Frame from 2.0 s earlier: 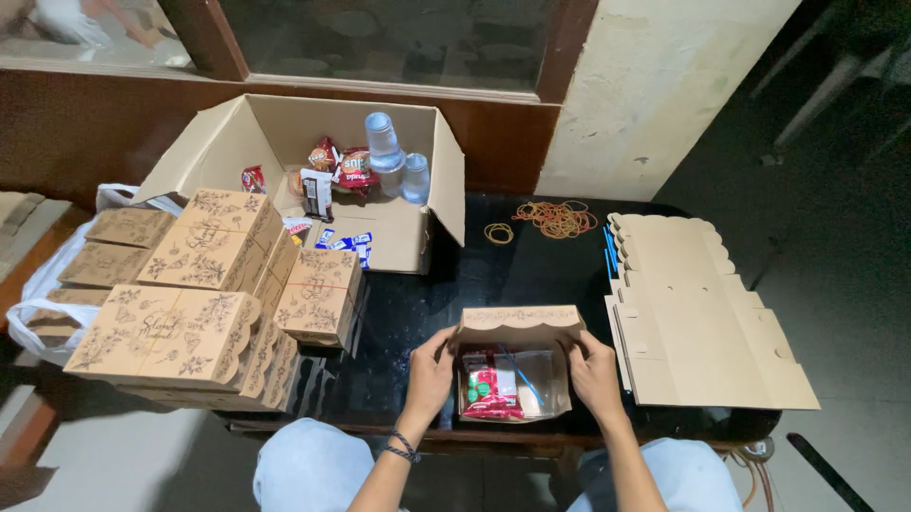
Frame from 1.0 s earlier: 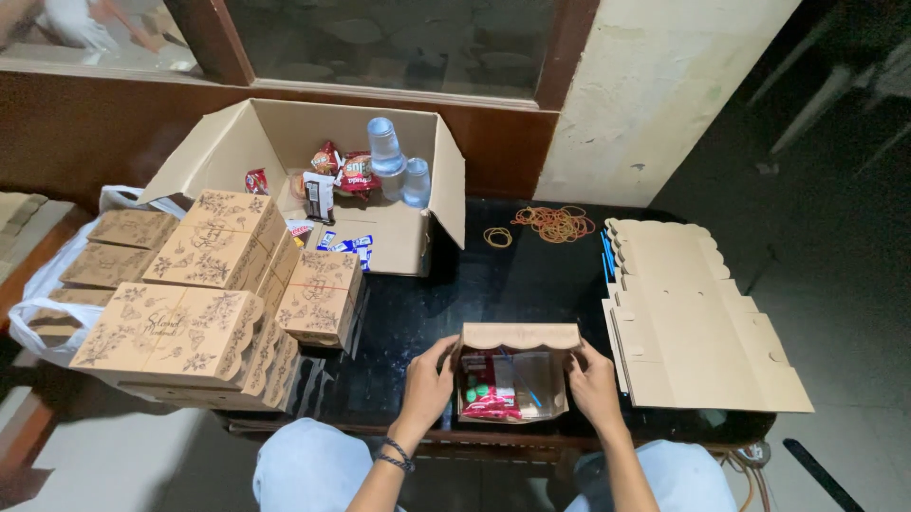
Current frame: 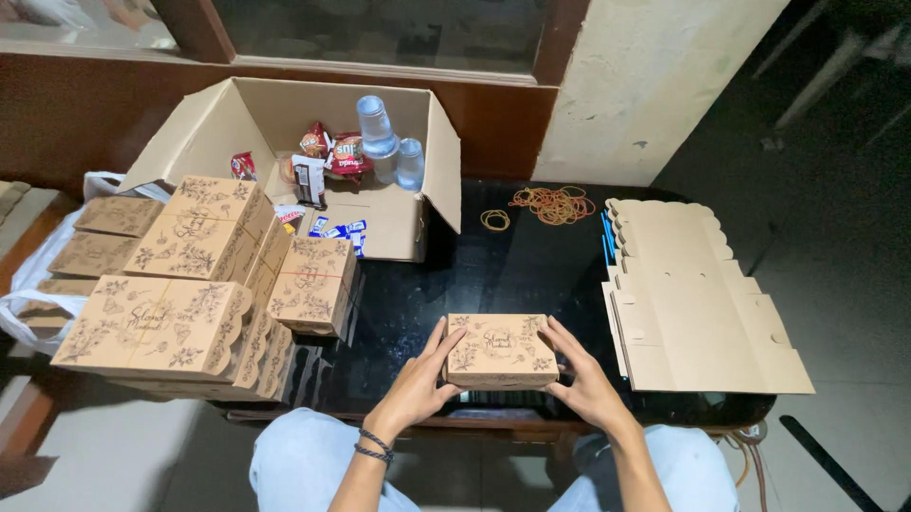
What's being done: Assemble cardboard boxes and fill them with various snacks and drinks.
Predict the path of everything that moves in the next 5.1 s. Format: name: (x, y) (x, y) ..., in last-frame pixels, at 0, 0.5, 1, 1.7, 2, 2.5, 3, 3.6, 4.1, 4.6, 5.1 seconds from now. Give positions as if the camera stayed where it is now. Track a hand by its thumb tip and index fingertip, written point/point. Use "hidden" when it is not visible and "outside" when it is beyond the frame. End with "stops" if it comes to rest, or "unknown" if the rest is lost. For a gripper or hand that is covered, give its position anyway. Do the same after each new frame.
left hand: (460, 389)/(465, 328) (472, 386)/(470, 331) (460, 385)/(473, 345) (460, 393)/(470, 350) (468, 384)/(447, 318) (392, 370)/(426, 379) (498, 381)/(474, 324) (500, 359)/(499, 323) (480, 350)/(464, 313) (472, 345)/(449, 306) (447, 301)/(432, 271)
right hand: (538, 383)/(540, 326) (540, 381)/(533, 333) (536, 379)/(535, 333) (524, 398)/(534, 331) (516, 394)/(534, 325) (527, 368)/(535, 328) (529, 366)/(537, 328) (499, 354)/(513, 316) (510, 356)/(539, 309) (535, 346)/(547, 313) (575, 331)/(589, 316)

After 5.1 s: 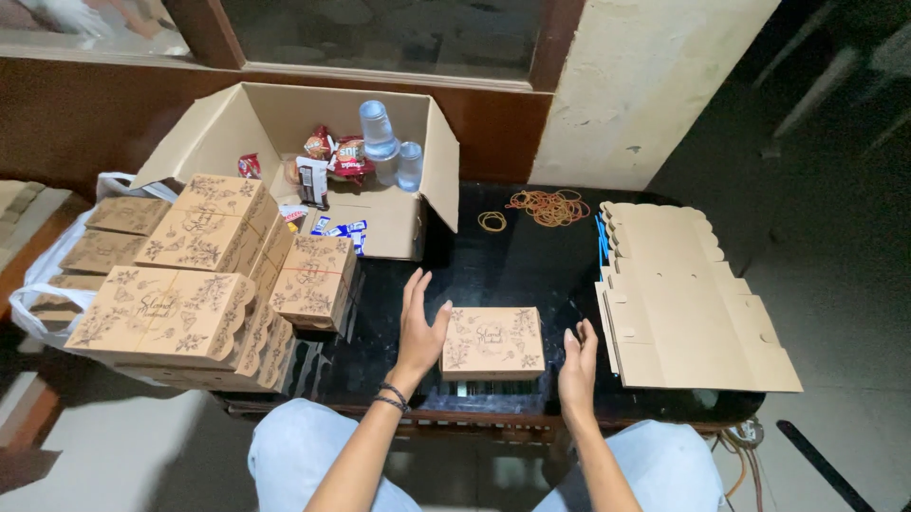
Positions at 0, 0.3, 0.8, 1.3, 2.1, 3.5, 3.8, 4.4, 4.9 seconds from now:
yellow rubber band: (491, 220) (491, 220) (491, 220) (497, 226) (500, 231) (528, 351) (535, 371) (530, 348) (530, 351)
yellow rubber band: (491, 220) (491, 220) (491, 220) (496, 227) hidden (511, 255) stops
left hand: (446, 304)/(431, 274) (496, 260)/(495, 247) (482, 251)/(495, 218) (493, 241)/(493, 244) (492, 254)/(503, 245) (504, 349)/(511, 353) (473, 326)/(488, 304) (487, 300)/(498, 285) (498, 297)/(497, 302)
right hand: (572, 334)/(586, 320) (576, 333)/(580, 321) (580, 337)/(582, 323) (573, 341)/(574, 326) (575, 341)/(580, 325) (558, 359)/(559, 354) (580, 384)/(569, 382) (525, 404)/(576, 360) (513, 401)/(557, 359)

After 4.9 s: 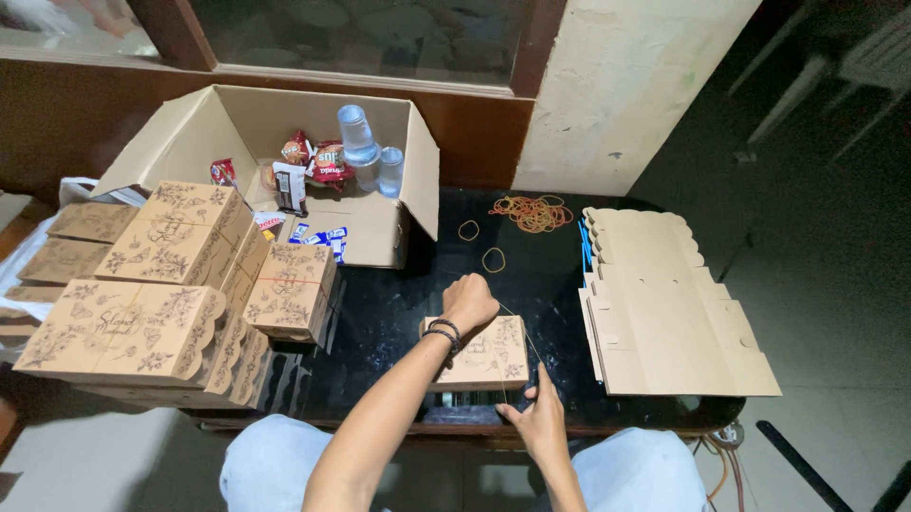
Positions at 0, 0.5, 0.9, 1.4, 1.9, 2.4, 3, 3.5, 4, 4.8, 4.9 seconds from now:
floral printed cardboard snack box: (478, 353) (478, 353) (478, 353) (478, 363) (481, 355) (488, 351) (492, 356) (490, 334) (480, 353) (487, 351) (488, 351)
yellow rubber band: (517, 356) (518, 355) (513, 357) (512, 358) (515, 346) (509, 341) (509, 346) (494, 307) (479, 332) stops
left hand: (483, 301)/(483, 305) (497, 296)/(491, 301) (504, 317)/(491, 309) (494, 320)/(505, 321) (484, 311)/(482, 302) (484, 313)/(498, 320) (487, 315)/(481, 308) (470, 312)/(476, 312) (462, 346)/(447, 301) (457, 360)/(453, 329) (455, 358)/(453, 330)
right hand: (499, 406)/(544, 363) (497, 404)/(549, 363) (488, 405)/(526, 365) (488, 390)/(552, 347) (500, 377)/(561, 338) (512, 379)/(543, 334) (522, 376)/(525, 345) (525, 327)/(514, 321) (515, 348)/(528, 323) (523, 359)/(512, 337) (524, 359)/(511, 341)

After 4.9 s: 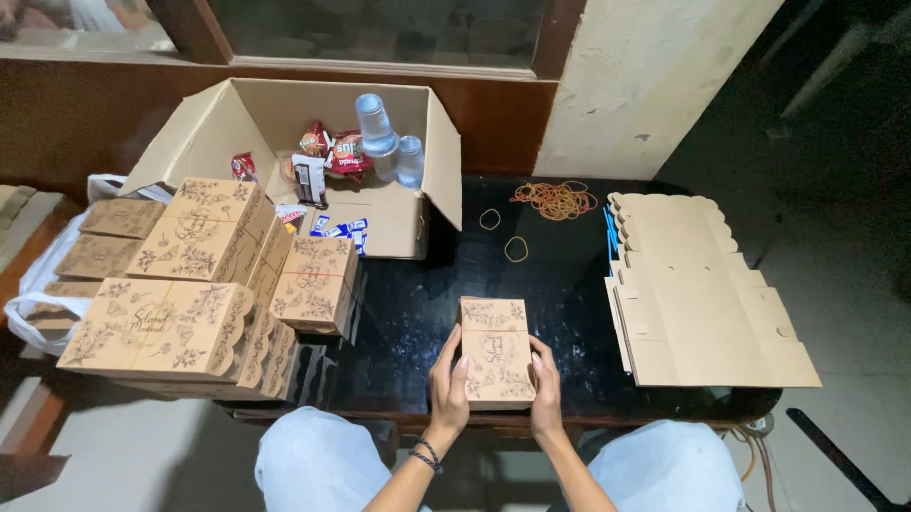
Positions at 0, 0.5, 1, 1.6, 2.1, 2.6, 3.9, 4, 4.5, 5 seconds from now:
floral printed cardboard snack box: (497, 351) (495, 348) (498, 348) (499, 346) (497, 350) (498, 349) (504, 350) (505, 350) (500, 346) (475, 338)
left hand: (463, 359)/(461, 329) (455, 352)/(464, 342) (453, 351)/(466, 341) (458, 349)/(469, 341) (463, 354)/(463, 337) (467, 355)/(469, 339) (432, 385)/(450, 371) (440, 391)/(456, 373) (507, 392)/(458, 390) (475, 368)/(414, 372)
right hand: (535, 359)/(522, 339) (534, 361)/(528, 341) (546, 360)/(530, 341) (536, 358)/(526, 343) (529, 359)/(525, 345) (530, 359)/(525, 345) (556, 353)/(542, 346) (555, 352)/(540, 345) (542, 354)/(536, 347) (528, 351)/(523, 343)

